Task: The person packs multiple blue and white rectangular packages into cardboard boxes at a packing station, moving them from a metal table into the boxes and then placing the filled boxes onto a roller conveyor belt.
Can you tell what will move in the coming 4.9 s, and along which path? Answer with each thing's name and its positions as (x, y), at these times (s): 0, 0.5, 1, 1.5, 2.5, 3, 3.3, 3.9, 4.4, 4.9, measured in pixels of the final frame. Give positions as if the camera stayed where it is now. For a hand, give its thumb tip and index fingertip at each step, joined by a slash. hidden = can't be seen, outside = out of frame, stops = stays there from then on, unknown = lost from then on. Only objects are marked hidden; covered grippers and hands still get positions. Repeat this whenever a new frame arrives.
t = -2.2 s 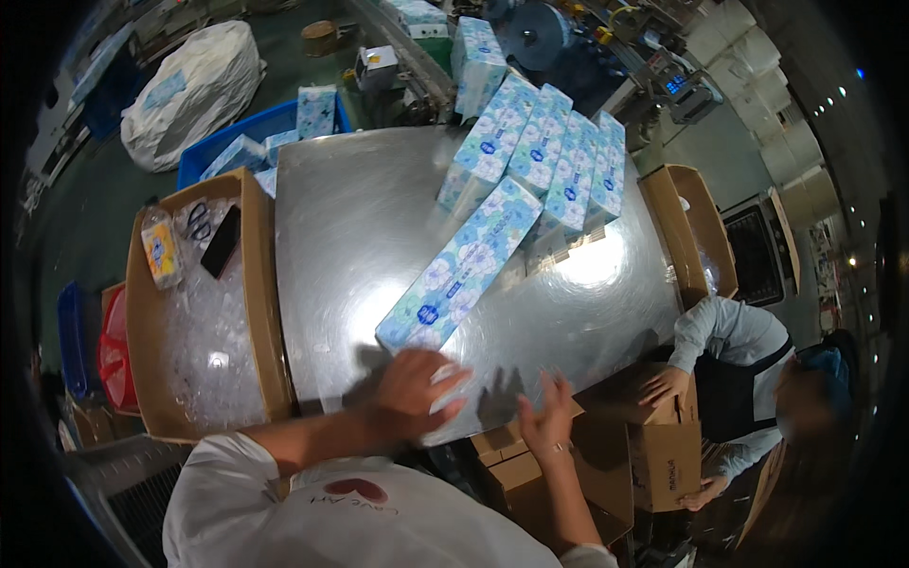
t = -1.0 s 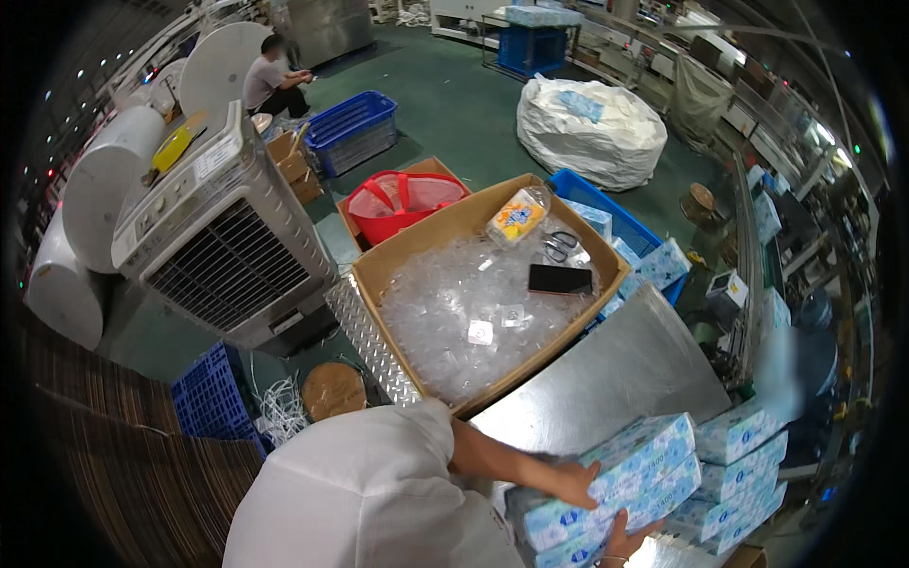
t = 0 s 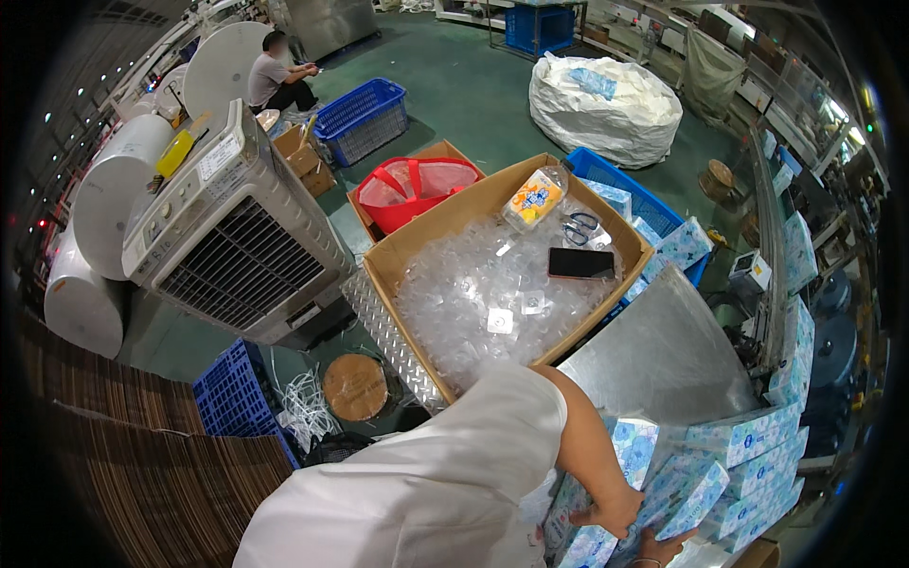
blue floral tissue pack: (682, 497) (678, 497) hidden hidden (431, 567) outside stops
blue floral tissue pack: (604, 486) (591, 504) outside outside hidden hidden hidden outside outside hidden
blue floral tissue pack: (791, 355) (791, 355) (791, 355) (791, 355) (638, 415) outside outside outside stops
blue floral tissue pack: outside outside outside outside outside outside outside outside outside (652, 560)
left hand: (571, 518)/(611, 523) (562, 539)/(595, 545) outside outside (632, 484)/(691, 472) outside outside (521, 544)/(530, 542) (580, 352)/(590, 338) (482, 325)/(478, 320)

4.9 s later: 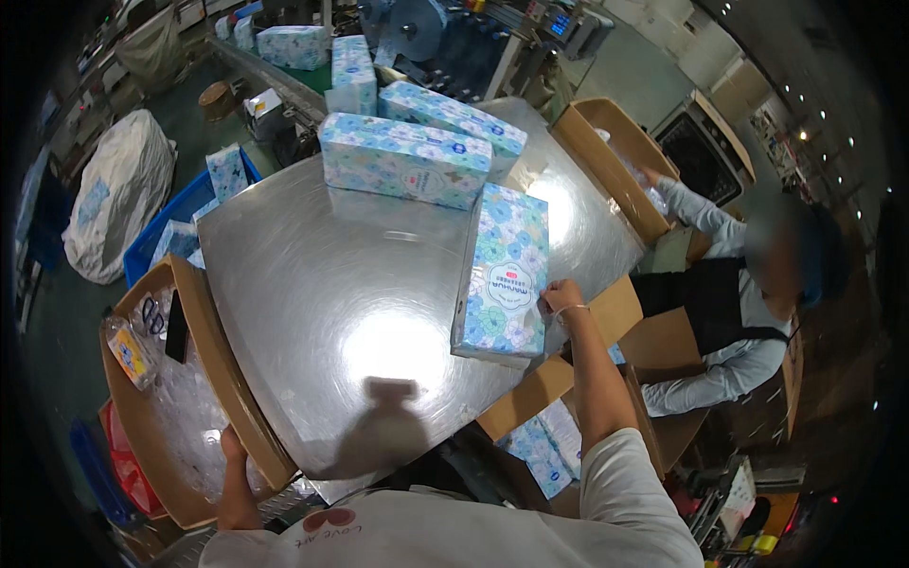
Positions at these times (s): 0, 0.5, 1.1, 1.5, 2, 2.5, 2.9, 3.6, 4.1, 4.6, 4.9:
blue floral tissue pack: (504, 270) (529, 315) (616, 356) (515, 477) (510, 454) (506, 458) (512, 466) (525, 481) stops
blue floral tissue pack: (405, 160) (405, 160) (405, 160) (405, 160) (405, 160) (405, 160) (405, 160) (428, 272) (486, 288) (582, 469) (586, 479)
blue floral tissue pack: (352, 74) (352, 74) (352, 74) (352, 74) (352, 74) (352, 74) (387, 131) (370, 334) (408, 362) (532, 324) (614, 466)
left hand: (239, 428)/(237, 428) (223, 432)/(226, 435) (210, 425)/(205, 431) (142, 396)/(138, 401) (580, 364)/(573, 365) (556, 410)/(557, 386) (361, 161)/(348, 120) (389, 393)/(345, 341) (397, 388)/(435, 360) (441, 385)/(444, 321) (595, 475)/(628, 463)
right hand: (534, 290)/(539, 296) (513, 344)/(525, 322) (630, 390)/(653, 336) (507, 499)/(520, 473) (504, 485)/(522, 454) (504, 489)/(524, 456) (513, 492)/(538, 455) (424, 318)/(450, 259) (512, 318)/(538, 263) (538, 485)/(558, 452) (526, 471)/(538, 450)

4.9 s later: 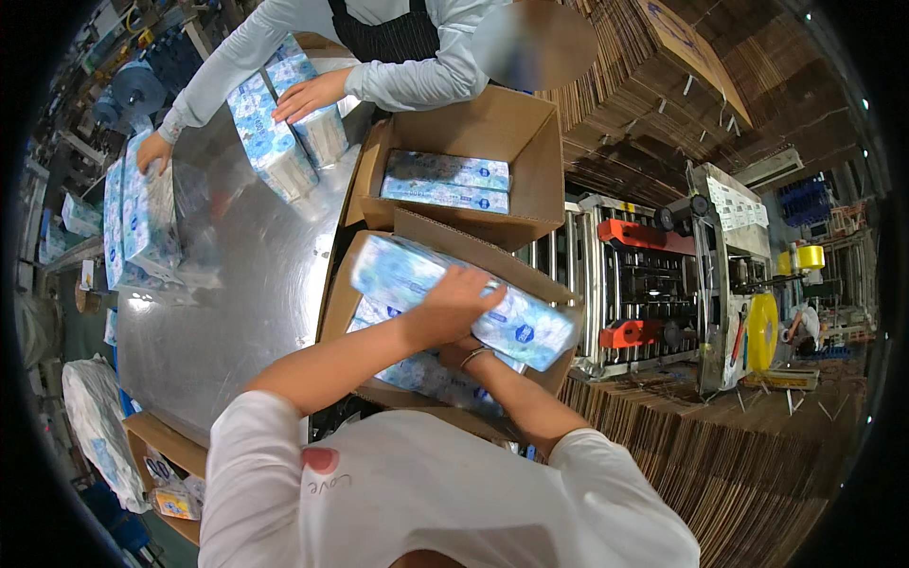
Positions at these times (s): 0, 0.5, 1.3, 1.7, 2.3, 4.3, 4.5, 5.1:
blue floral tissue pack: (433, 338) (463, 326) (463, 326) (463, 326) hidden hidden hidden hidden
blue floral tissue pack: (462, 301) (466, 286) (491, 291) hidden hidden hidden hidden hidden
brown printed cardboard box: (447, 327) (447, 327) (473, 334) (475, 333) (566, 298) hidden hidden hidden
brown printed cardboard box: hidden hidden hidden hidden hidden (835, 422) hidden (714, 324)
left hand: (470, 316)/(495, 281) (412, 303)/(407, 264) (430, 432)/(441, 398) (429, 334)/(410, 280) (510, 299)/(484, 276) (384, 342)/(375, 336) (407, 322)/(400, 324) (492, 239)/(469, 195)
right hand: (435, 344)/(428, 317) (498, 336)/(505, 308) (500, 323)/(535, 304) (522, 312)/(542, 295) (588, 271)/(608, 257) unknown

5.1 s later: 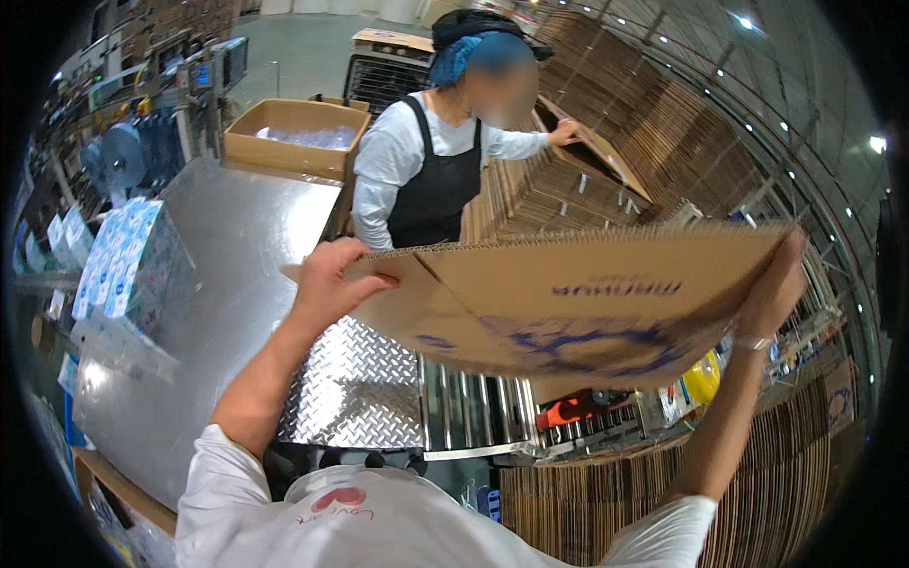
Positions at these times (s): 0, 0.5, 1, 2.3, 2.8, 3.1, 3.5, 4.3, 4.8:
brown printed cardboard box: (554, 305) (433, 431) (432, 418) (389, 381) (431, 392) (425, 375) (398, 397) (371, 383) (316, 396)
bunch of three blue floral tissue packs: (135, 267) (135, 267) (135, 267) (135, 267) (135, 267) (135, 267) (135, 267) (156, 274) (177, 280)
left hand: (398, 290)/(383, 263) (371, 306)/(374, 292) (311, 337)/(309, 283) (317, 332)/(300, 312) (306, 364)/(315, 369) (361, 383)/(352, 338) (301, 393)/(300, 366) (142, 292)/(129, 283) (138, 274)/(145, 275)
right hand: (789, 247)/(763, 239) (480, 469)/(472, 445) (493, 432)/(503, 431) (516, 372)/(514, 370) (539, 423)/(532, 426) (396, 433)/(403, 411) (512, 409)/(516, 402) (429, 375)/(451, 340) (207, 252)/(215, 261)

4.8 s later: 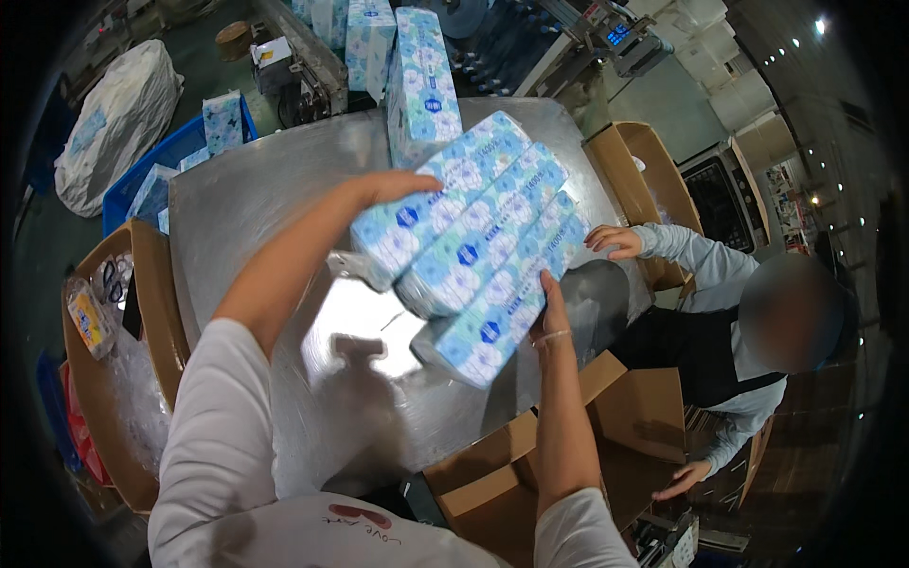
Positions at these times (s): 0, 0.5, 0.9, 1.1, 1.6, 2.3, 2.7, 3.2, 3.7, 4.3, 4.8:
bunch of three blue floral tissue packs: (476, 244) (442, 343) (455, 337) (569, 393) (510, 538) (484, 495) (501, 501) stops
small clear plastic hook: hidden hidden hidden hidden hidden hidden hidden hidden (152, 403) (267, 440) hidden
left hand: (442, 191)/(436, 183) (363, 309)/(364, 286) (345, 304)/(371, 288) (421, 405)/(435, 383) (475, 554)/(511, 512) (468, 462)/(473, 458) (303, 419)/(298, 402) (216, 447)/(214, 442) (135, 387)/(140, 386) (279, 448)/(275, 431) (210, 428)/(205, 422)
right hand: (545, 272)/(530, 272) (522, 329)/(504, 331) (568, 360)/(536, 323) (669, 507)/(674, 437) (538, 509)/(545, 483) (469, 526)/(497, 502) (462, 503)/(469, 477) (451, 491)/(453, 468) (477, 500)/(484, 479) (499, 523)/(508, 505) (477, 522)/(485, 505)

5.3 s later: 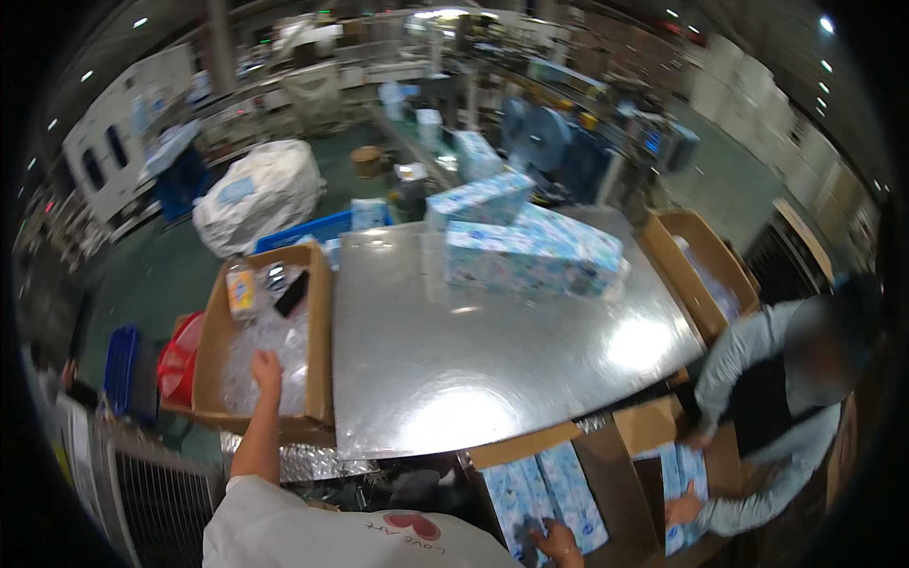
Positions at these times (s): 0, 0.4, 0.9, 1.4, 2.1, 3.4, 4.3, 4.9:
blue floral tissue pack: (528, 261) (528, 261) (528, 261) (500, 284) (513, 327) (547, 513) (543, 526) (541, 536)
blue floral tissue pack: (479, 200) (479, 200) (479, 200) (481, 218) (467, 352) (501, 535) (514, 548) (505, 533)
blue floral tissue pack: (477, 156) (477, 156) (477, 156) (477, 156) (477, 156) (508, 213) (522, 317) (616, 497)
left hand: (254, 359)/(254, 365) (520, 502)/(526, 490) (466, 272)/(463, 250) (459, 260)/(449, 229) (466, 354)/(491, 340) (508, 269)/(492, 251) (526, 506)/(527, 505) (525, 462)/(524, 451)
right hand: (519, 532)/(535, 520) (576, 501)/(591, 487) (525, 489)/(541, 477) (520, 422)/(539, 412) (521, 373)/(544, 322) (532, 552)/(571, 528) (523, 399)/(561, 365) (585, 549)/(617, 529)

